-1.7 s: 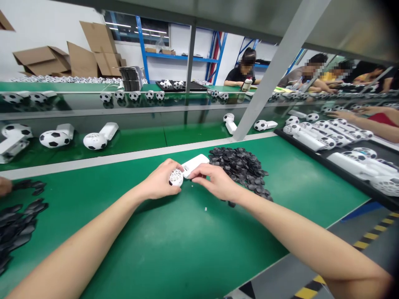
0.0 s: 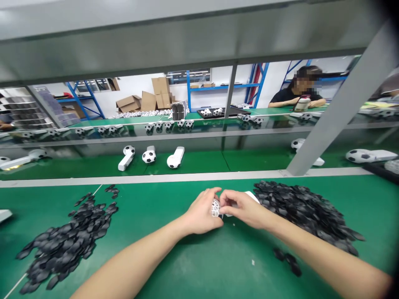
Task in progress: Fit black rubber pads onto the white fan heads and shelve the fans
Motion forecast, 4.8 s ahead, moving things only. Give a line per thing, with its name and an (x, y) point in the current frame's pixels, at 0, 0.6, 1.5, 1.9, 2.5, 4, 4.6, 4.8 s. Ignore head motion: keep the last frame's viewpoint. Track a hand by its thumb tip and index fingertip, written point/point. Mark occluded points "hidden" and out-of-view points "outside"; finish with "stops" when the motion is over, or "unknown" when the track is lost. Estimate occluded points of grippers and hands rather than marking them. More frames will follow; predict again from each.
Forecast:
white soccer-ball handheld fan: (218, 206) (239, 171) stops
white soccer-ball handheld fan: (176, 158) (197, 159) (237, 230) (240, 240) (239, 236) (244, 242) (245, 241) (251, 246)
left hand: (222, 223)/(223, 194) (196, 166)/(191, 158) (242, 238)/(219, 210) (238, 248)/(233, 207) (240, 243)/(235, 213) (247, 271)/(245, 220) (253, 257)/(244, 227) (252, 267)/(248, 227)
right hand: (222, 211)/(226, 209) (326, 245)/(319, 244) (274, 224)/(273, 222) (252, 241)/(249, 243) (237, 238)/(243, 236) (257, 263)/(245, 257) (247, 253)/(242, 223) (264, 248)/(259, 233)

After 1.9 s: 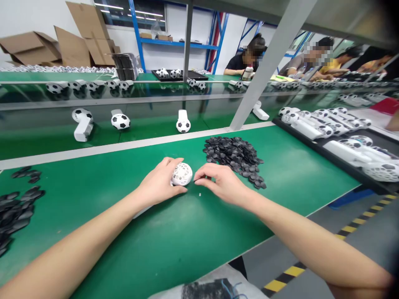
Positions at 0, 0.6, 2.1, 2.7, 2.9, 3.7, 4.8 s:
white soccer-ball handheld fan: (179, 176) (178, 174) (184, 178) (185, 177) (189, 179) (189, 174) (187, 173)
left hand: (187, 189)/(184, 160) (189, 185)/(186, 165) (193, 202)/(194, 168) (198, 191)/(193, 173) (197, 198)/(196, 172) (186, 195)/(195, 174) (190, 194)/(195, 177)
right hand: (197, 180)/(194, 183) (186, 182)/(191, 179) (198, 193)/(192, 193) (193, 190)/(191, 170) (205, 183)/(203, 174) (220, 181)/(214, 181) (197, 183)/(201, 182)

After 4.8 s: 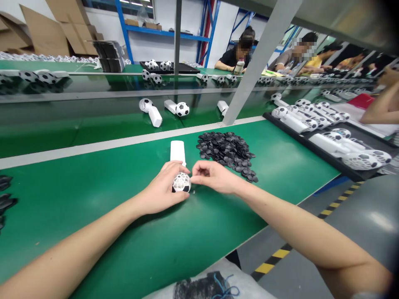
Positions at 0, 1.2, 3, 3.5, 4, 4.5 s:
white soccer-ball handheld fan: (180, 172) (172, 168) (132, 120) stops
white soccer-ball handheld fan: hidden hidden outside outside outside (66, 134)
left hand: (185, 191)/(189, 174) (172, 185)/(179, 167) (149, 149)/(130, 130) (85, 129)/(64, 116) unknown
right hand: (191, 181)/(195, 179) (178, 178)/(173, 182) unknown

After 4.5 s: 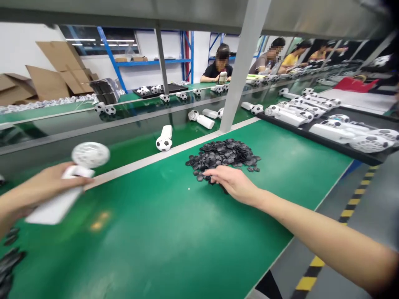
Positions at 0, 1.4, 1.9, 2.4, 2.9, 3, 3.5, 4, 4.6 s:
white soccer-ball handheld fan: (72, 179) (161, 194) (163, 192) (161, 193) (159, 194) (160, 194) (159, 188) (160, 190) (157, 187)
left hand: (94, 177)/(89, 175) (184, 203)/(177, 179) (169, 198)/(174, 177) (160, 198)/(176, 177) (187, 202)/(177, 181) (186, 200)/(179, 181) (182, 207)/(180, 183) (171, 211)/(183, 185) (180, 203)/(182, 188)
right hand: (214, 177)/(203, 177) (178, 201)/(177, 181) (202, 179)/(199, 177) (196, 187)/(196, 189) (182, 197)/(184, 197) (181, 198)/(183, 193) (198, 176)/(197, 176) (194, 186)/(192, 187) (177, 196)/(182, 192)

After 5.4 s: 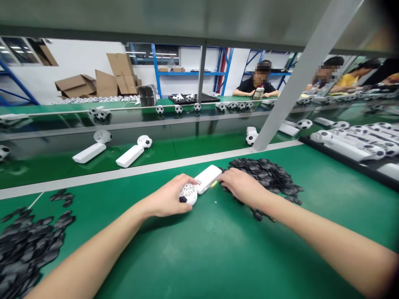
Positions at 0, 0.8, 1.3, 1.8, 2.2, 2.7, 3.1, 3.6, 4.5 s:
white soccer-ball handheld fan: (196, 188) (191, 184) (196, 139) stops
white soccer-ball handheld fan: (93, 148) (93, 148) (93, 148) (137, 173) (156, 184) (194, 194) (201, 197) (199, 204) (202, 198)
left hand: (192, 208)/(200, 186) (195, 198)/(196, 186) (181, 149)/(175, 138) unknown
right hand: (224, 182)/(219, 185) (194, 195)/(196, 194) (221, 181)/(221, 179) (248, 187)/(241, 184) (240, 183)/(237, 184) (220, 183)/(221, 182) (222, 189)/(219, 190) (205, 211)/(204, 213) (205, 204)/(199, 187)

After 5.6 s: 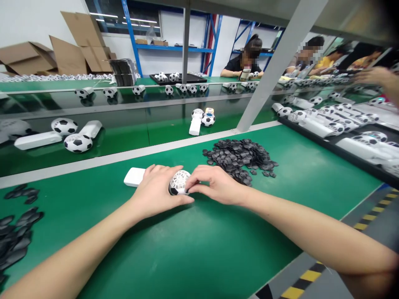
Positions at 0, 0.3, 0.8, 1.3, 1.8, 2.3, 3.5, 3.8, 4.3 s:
white soccer-ball handheld fan: (173, 182) (176, 181) (175, 181) (175, 184) (177, 179) stops
black rubber pad: hidden hidden hidden hidden (212, 208) (214, 214) (186, 197) (188, 196) hidden
left hand: (190, 198)/(183, 169) (190, 195)/(186, 172) (190, 195)/(187, 175) (189, 198)/(186, 172) (186, 199)/(192, 176) (183, 202)/(192, 178) (192, 205)/(195, 184) (188, 200)/(193, 180) (180, 199)/(185, 177)
right hand: (191, 189)/(188, 193) (187, 194)/(185, 173) (185, 193)/(180, 169) (198, 179)/(193, 172) (208, 175)/(206, 172) (214, 219)/(216, 218) (190, 197)/(187, 200) (191, 188)/(196, 186) (216, 180)/(214, 178)

